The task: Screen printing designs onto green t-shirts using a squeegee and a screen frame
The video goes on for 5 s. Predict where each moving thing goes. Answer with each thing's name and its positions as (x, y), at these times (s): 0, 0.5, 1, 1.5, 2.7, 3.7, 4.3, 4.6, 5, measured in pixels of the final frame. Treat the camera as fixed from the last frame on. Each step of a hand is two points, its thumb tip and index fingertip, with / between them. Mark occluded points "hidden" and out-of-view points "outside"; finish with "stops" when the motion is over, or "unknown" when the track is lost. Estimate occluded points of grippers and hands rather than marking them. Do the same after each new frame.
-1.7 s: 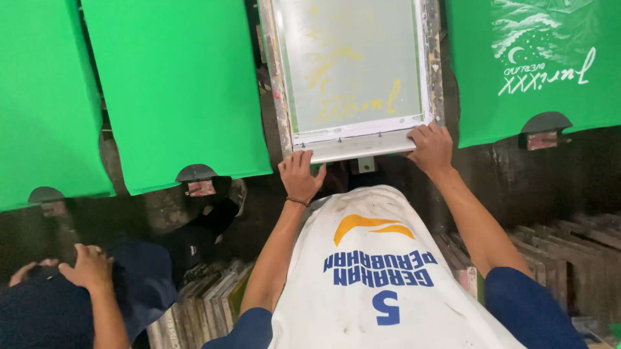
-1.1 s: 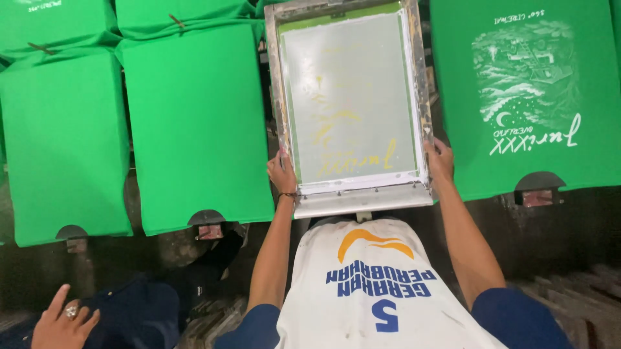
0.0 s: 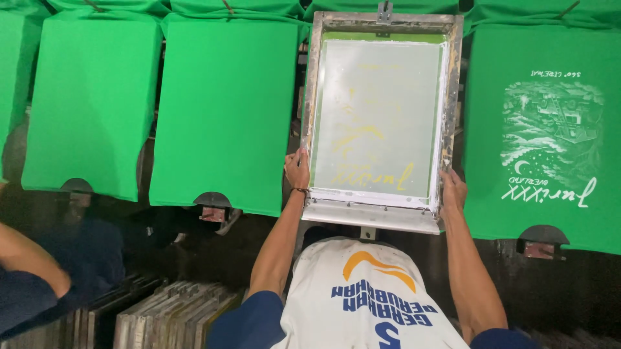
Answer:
metal screen printing frame: (378, 118) (377, 117) (376, 115) (376, 115) (380, 103) (384, 80) (383, 95) (383, 100) (384, 104)
aluminum-handled squeegee: (372, 216) (369, 214) (368, 213) (369, 206) (372, 201) (377, 170) (375, 192) (376, 199) (375, 204)
left hand: (305, 149)/(301, 148) (305, 142)/(299, 138) (303, 138)/(298, 134) (305, 131)/(299, 127) (302, 128)/(300, 124) (303, 115)/(302, 110) (307, 125)/(303, 119) (310, 131)/(303, 123) (292, 163)/(293, 160)
right hand: (439, 168)/(448, 167) (437, 159)/(447, 157) (435, 153)/(446, 150) (434, 148)/(448, 145) (442, 145)/(455, 140) (445, 128)/(460, 123) (444, 139)/(458, 134) (441, 147)/(458, 140) (444, 179)/(453, 168)

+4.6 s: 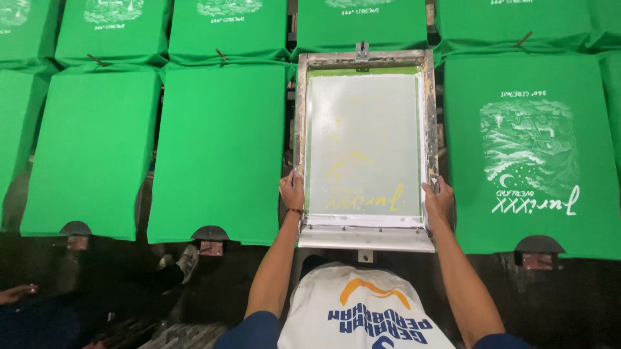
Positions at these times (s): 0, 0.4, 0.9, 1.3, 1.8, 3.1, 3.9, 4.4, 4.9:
metal screen printing frame: (365, 143) (365, 147) (361, 158) (364, 152) (364, 152) (364, 152) (370, 127) (369, 130) (370, 133)
aluminum-handled squeegee: (366, 238) (365, 243) (363, 258) (363, 258) (363, 258) (363, 258) (372, 214) (371, 216) (372, 221)
left hand: (300, 175)/(293, 169) (283, 208)/(284, 205) (286, 241)/(286, 245) (326, 266)/(324, 275) (362, 260)/(355, 267) (283, 215)/(286, 220) (300, 163)/(298, 161) (295, 166)/(296, 164) (298, 170)/(296, 169)
right hand: (425, 184)/(439, 176) (431, 214)/(439, 202) (442, 242)/(444, 234) (414, 266)/(411, 270) (366, 263)/(373, 268) (426, 195)/(424, 200) (436, 161)/(445, 154) (438, 162)/(444, 156) (437, 167)/(444, 161)

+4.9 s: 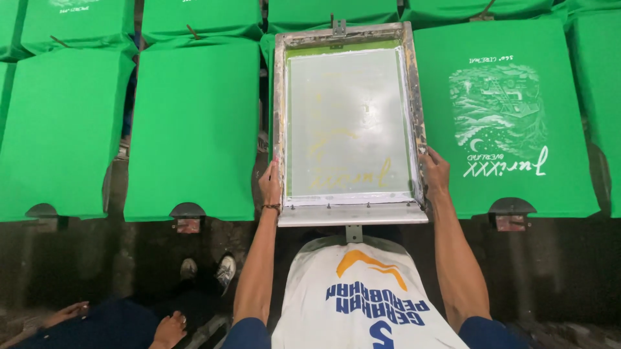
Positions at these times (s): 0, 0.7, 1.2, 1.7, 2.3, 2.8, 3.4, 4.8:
metal screen printing frame: (347, 122) (348, 119) (350, 117) (352, 135) (358, 120) stops
aluminum-handled squeegee: (352, 213) (352, 211) (355, 207) (355, 206) (356, 212) (358, 181) (356, 186) (349, 6)
left hand: (276, 162)/(275, 160) (278, 157)/(277, 156) (280, 156)/(279, 154) (280, 161)/(277, 157) (324, 206)/(318, 197) (320, 188)/(317, 182) (314, 197)/(319, 189) (311, 43)/(311, 28)
right hand: (419, 153)/(426, 146) (419, 155)/(426, 145) (422, 152)/(428, 142) (421, 156)/(427, 147) (391, 232)/(391, 202) (396, 187)/(401, 182) (402, 192)/(402, 191) (384, 35)/(391, 26)

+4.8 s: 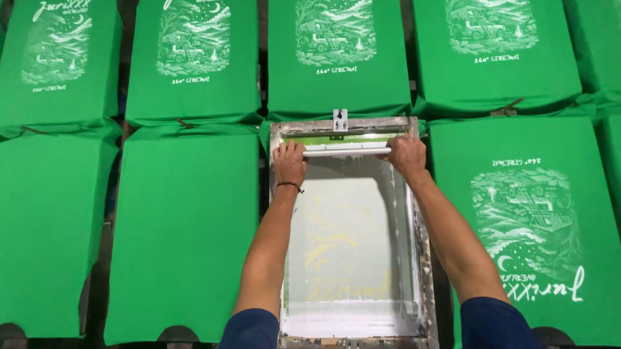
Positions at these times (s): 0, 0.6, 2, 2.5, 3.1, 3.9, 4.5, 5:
aluminum-handled squeegee: (344, 150) (349, 208) (355, 131) (346, 126) (355, 192) (368, 299) (356, 117) (350, 78)
left hand: (301, 162)/(301, 151) (305, 217)/(302, 211) (305, 143)/(305, 132) (299, 139)/(298, 126) (305, 204)/(306, 193) (310, 305)/(315, 300) (302, 128)/(301, 119) (296, 96)/(295, 79)
right hand: (383, 157)/(390, 149) (384, 210)/(393, 203) (394, 135)/(404, 126) (383, 133)/(392, 122) (387, 196)/(401, 186) (416, 302)/(418, 296) (395, 120)/(407, 112) (390, 83)/(404, 72)

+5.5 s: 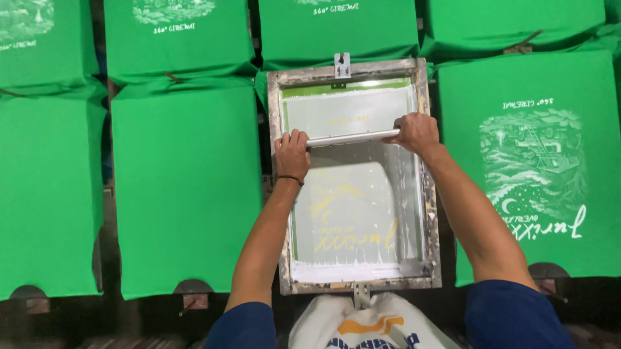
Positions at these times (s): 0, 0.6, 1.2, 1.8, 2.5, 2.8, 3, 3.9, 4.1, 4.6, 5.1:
aluminum-handled squeegee: (351, 139) (361, 243) (366, 270) (350, 86) (345, 103) (350, 153) (353, 187) (363, 283) (365, 288) (369, 298) (361, 287)
left hand: (304, 153)/(304, 142) (311, 260)/(313, 255) (315, 284)/(316, 280) (297, 97)/(294, 88) (295, 115)/(294, 102) (299, 167)/(299, 159) (302, 202)/(303, 196) (309, 302)/(311, 302) (307, 308)/(312, 309) (317, 305)/(311, 301) (282, 234)/(271, 226)
right hand: (383, 142)/(397, 131) (393, 252)/(407, 242) (407, 280)/(417, 275) (389, 87)/(401, 76) (380, 107)/(395, 93) (383, 156)/(398, 145) (384, 192)/(401, 181) (407, 289)/(410, 280) (406, 295)/(411, 288) (418, 285)/(421, 278) (432, 232)/(438, 226)

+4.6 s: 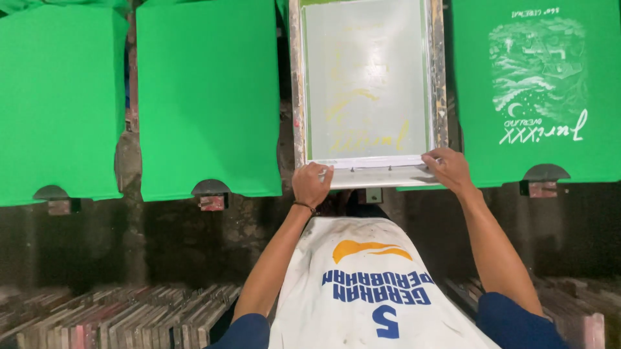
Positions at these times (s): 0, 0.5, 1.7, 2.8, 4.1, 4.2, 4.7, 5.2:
metal screen printing frame: (369, 81) (365, 83) (356, 61) (359, 61) (360, 80) (361, 80) (363, 70) (363, 70)
aluminum-handled squeegee: (378, 176) (371, 181) (366, 161) (368, 158) (367, 171) (368, 170) (364, 171) (364, 144)
left hand: (333, 167)/(327, 171) (301, 128)/(291, 125) (284, 100)/(278, 102) (291, 100)/(282, 103) (296, 119)/(283, 114) (292, 121)/(285, 115) (332, 184)/(322, 166) (325, 145)/(321, 138)
right hand: (422, 156)/(425, 155) (436, 122)/(442, 122) (432, 100)/(440, 96) (429, 98)/(438, 94) (426, 118)/(442, 111) (432, 119)/(445, 112) (404, 173)/(402, 157) (402, 137)/(410, 131)

